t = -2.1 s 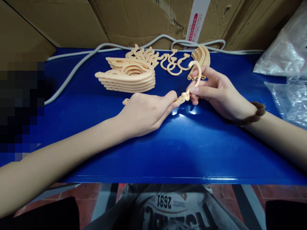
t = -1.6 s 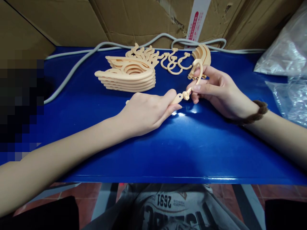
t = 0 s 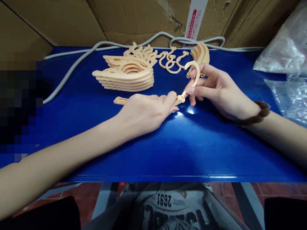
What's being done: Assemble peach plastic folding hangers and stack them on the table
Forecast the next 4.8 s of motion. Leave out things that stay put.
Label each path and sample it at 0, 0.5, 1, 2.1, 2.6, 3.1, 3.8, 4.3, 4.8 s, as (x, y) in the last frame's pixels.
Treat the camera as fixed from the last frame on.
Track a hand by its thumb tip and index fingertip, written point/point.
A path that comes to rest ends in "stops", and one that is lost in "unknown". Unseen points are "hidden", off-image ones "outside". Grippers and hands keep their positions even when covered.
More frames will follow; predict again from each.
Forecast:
peach plastic hanger hook: (197, 73) (199, 75) (196, 79) (190, 87) (188, 82) (186, 85) (183, 83) (182, 81) (182, 77)
peach curved hanger arm: (153, 102) (153, 104) (154, 107) (155, 121) (157, 121) (159, 120) (161, 119) (161, 118) (160, 117)
small peach hanger end piece: hidden hidden hidden hidden (131, 48) (131, 48) (132, 46) (130, 28) (182, 9)
left hand: (175, 106)/(164, 102) (174, 107)/(162, 105) (176, 110)/(164, 107) (179, 118)/(176, 120) (181, 106)/(179, 113) (181, 106)/(178, 111) (181, 104)/(176, 109) (182, 104)/(176, 109) (179, 102)/(176, 105)
right hand: (185, 92)/(192, 78) (186, 95)/(185, 65) (186, 97)/(178, 66) (179, 101)/(172, 78) (181, 93)/(178, 77) (159, 46)/(156, 47) (129, 52)/(138, 42) (131, 35)/(135, 26) outside

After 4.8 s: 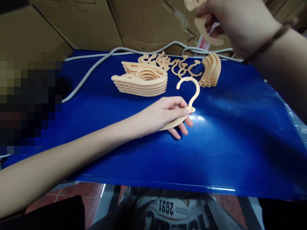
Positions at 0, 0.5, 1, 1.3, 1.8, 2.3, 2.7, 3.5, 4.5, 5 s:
peach plastic hanger hook: (198, 88) (199, 92) (200, 92) (199, 91) (199, 94) stops
small peach hanger end piece: (202, 27) (216, 104) (213, 109) (212, 106) (206, 113) (215, 105) (195, 39) (155, 53) (154, 58) (154, 58)
left hand: (191, 111)/(189, 115) (190, 113)/(193, 115) (190, 113)/(190, 119) (192, 110)/(191, 118) (192, 112)/(197, 121) stops
right hand: (198, 12)/(209, 9) (211, 101)/(213, 115) (210, 108)/(211, 118) (210, 108)/(211, 119) (204, 117)/(199, 119) (212, 107)/(206, 115) (181, 33)/(188, 41) (158, 45)/(161, 38) (215, 56)/(223, 67) (215, 62)/(222, 62)

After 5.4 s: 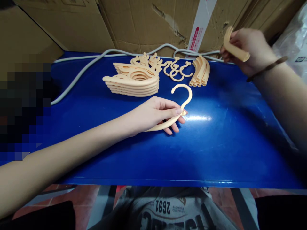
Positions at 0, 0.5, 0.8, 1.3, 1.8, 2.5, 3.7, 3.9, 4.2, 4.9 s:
peach plastic hanger hook: (190, 93) (188, 89) (186, 86) (188, 85) (187, 84) (186, 88) (188, 90) stops
peach curved hanger arm: (165, 125) (163, 124) (163, 123) (164, 123) (163, 121) (160, 121) (158, 122) (157, 122) (158, 122) (158, 120)
peach curved hanger arm: (231, 47) (222, 87) (203, 103) (200, 111) (196, 114) (195, 113) (192, 117) stops
left hand: (183, 112)/(188, 116) (184, 108)/(187, 112) (184, 105)/(187, 111) (186, 105)/(190, 112) (183, 104)/(190, 107) (184, 106)/(187, 109) (179, 110)/(181, 113) (180, 111)/(181, 114) (178, 111)/(181, 114) (179, 110)/(182, 111)
right hand: (232, 33)/(228, 47) (208, 67)/(203, 78) (192, 108)/(185, 89) (188, 114)/(194, 114) (190, 118)/(187, 116) (188, 115)/(187, 113) (185, 120)/(184, 115) (185, 121)/(185, 116) stops

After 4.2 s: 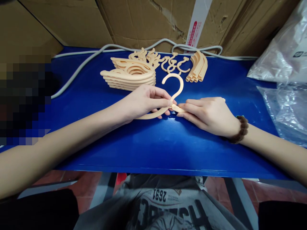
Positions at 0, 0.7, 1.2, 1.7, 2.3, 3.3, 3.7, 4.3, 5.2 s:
peach plastic hanger hook: (181, 82) (183, 82) (183, 83) (182, 83) (183, 84) (186, 86) (186, 85) (182, 83) (180, 91)
peach curved hanger arm: (153, 115) (154, 113) (155, 113) (155, 114) (155, 115) (149, 107) (149, 107) (150, 107) (182, 118)
peach curved hanger arm: (187, 111) (187, 112) (187, 112) (187, 111) (187, 111) (193, 89) (193, 87) (187, 87) (185, 89)
left hand: (173, 105)/(176, 108) (174, 104)/(177, 105) (174, 103)/(177, 107) (175, 103)/(178, 107) (175, 103)/(173, 115) (175, 108)/(167, 106) (176, 107)/(166, 107) (175, 110)/(169, 105) (179, 121)/(180, 115)
right hand: (179, 114)/(180, 111) (179, 114)/(181, 112) (180, 114)/(182, 112) (179, 114)/(182, 113) (179, 113)/(179, 113) (189, 100)/(185, 99) (186, 100)/(184, 97) (184, 102)/(179, 96) (190, 101)/(186, 100)

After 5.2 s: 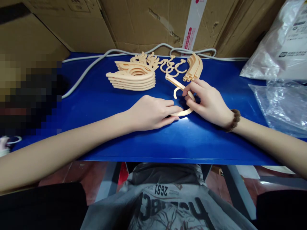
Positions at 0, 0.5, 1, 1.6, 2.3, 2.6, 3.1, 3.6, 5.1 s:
peach plastic hanger hook: (178, 89) (178, 92) (179, 94) (179, 95) (178, 94) (178, 96) (178, 95) (177, 95) (184, 91)
peach curved hanger arm: (182, 87) (180, 88) (181, 89) (181, 91) (180, 90) (180, 92) (180, 91) (181, 91) (189, 86)
left hand: (177, 116)/(179, 111) (174, 111)/(178, 109) (178, 114)/(181, 112) (178, 115)/(180, 112) (174, 114)/(178, 111) (174, 113)/(179, 112) (174, 113)/(179, 105) (171, 96)/(168, 98) (139, 59)/(129, 58)
right hand: (187, 98)/(184, 97) (188, 94)/(182, 96) (189, 97)/(183, 98) (190, 97)/(184, 100) (189, 95)/(182, 96) (189, 95)/(182, 98) (189, 95)/(184, 95) (178, 116)/(174, 109) (179, 114)/(178, 111)

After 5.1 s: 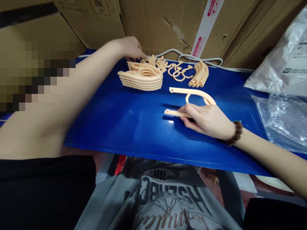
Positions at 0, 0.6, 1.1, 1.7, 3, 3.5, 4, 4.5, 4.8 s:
peach plastic hanger hook: (189, 96) (188, 97) (190, 96) (191, 95) (196, 92) stops
peach curved hanger arm: (187, 115) (187, 115) (188, 115) (189, 112) (191, 108) (190, 109) stops
peach curved hanger arm: (194, 92) (195, 92) (196, 92) (196, 91) (202, 88) stops
small peach hanger end piece: (148, 59) (145, 59) (151, 26) (172, 94) (170, 98) (169, 102) (169, 104) stops
left hand: (149, 62)/(140, 59) (145, 61)/(142, 60) outside (167, 99)/(178, 95) (173, 101)/(171, 105) (173, 112)/(167, 106) (175, 112)/(166, 109) (174, 112)/(166, 107) (173, 112)/(164, 107)
right hand: (182, 117)/(181, 114) (182, 117)/(180, 114) (183, 116)/(182, 114) (183, 115)/(182, 112) (184, 109)/(183, 108) (183, 110)/(179, 106) stops

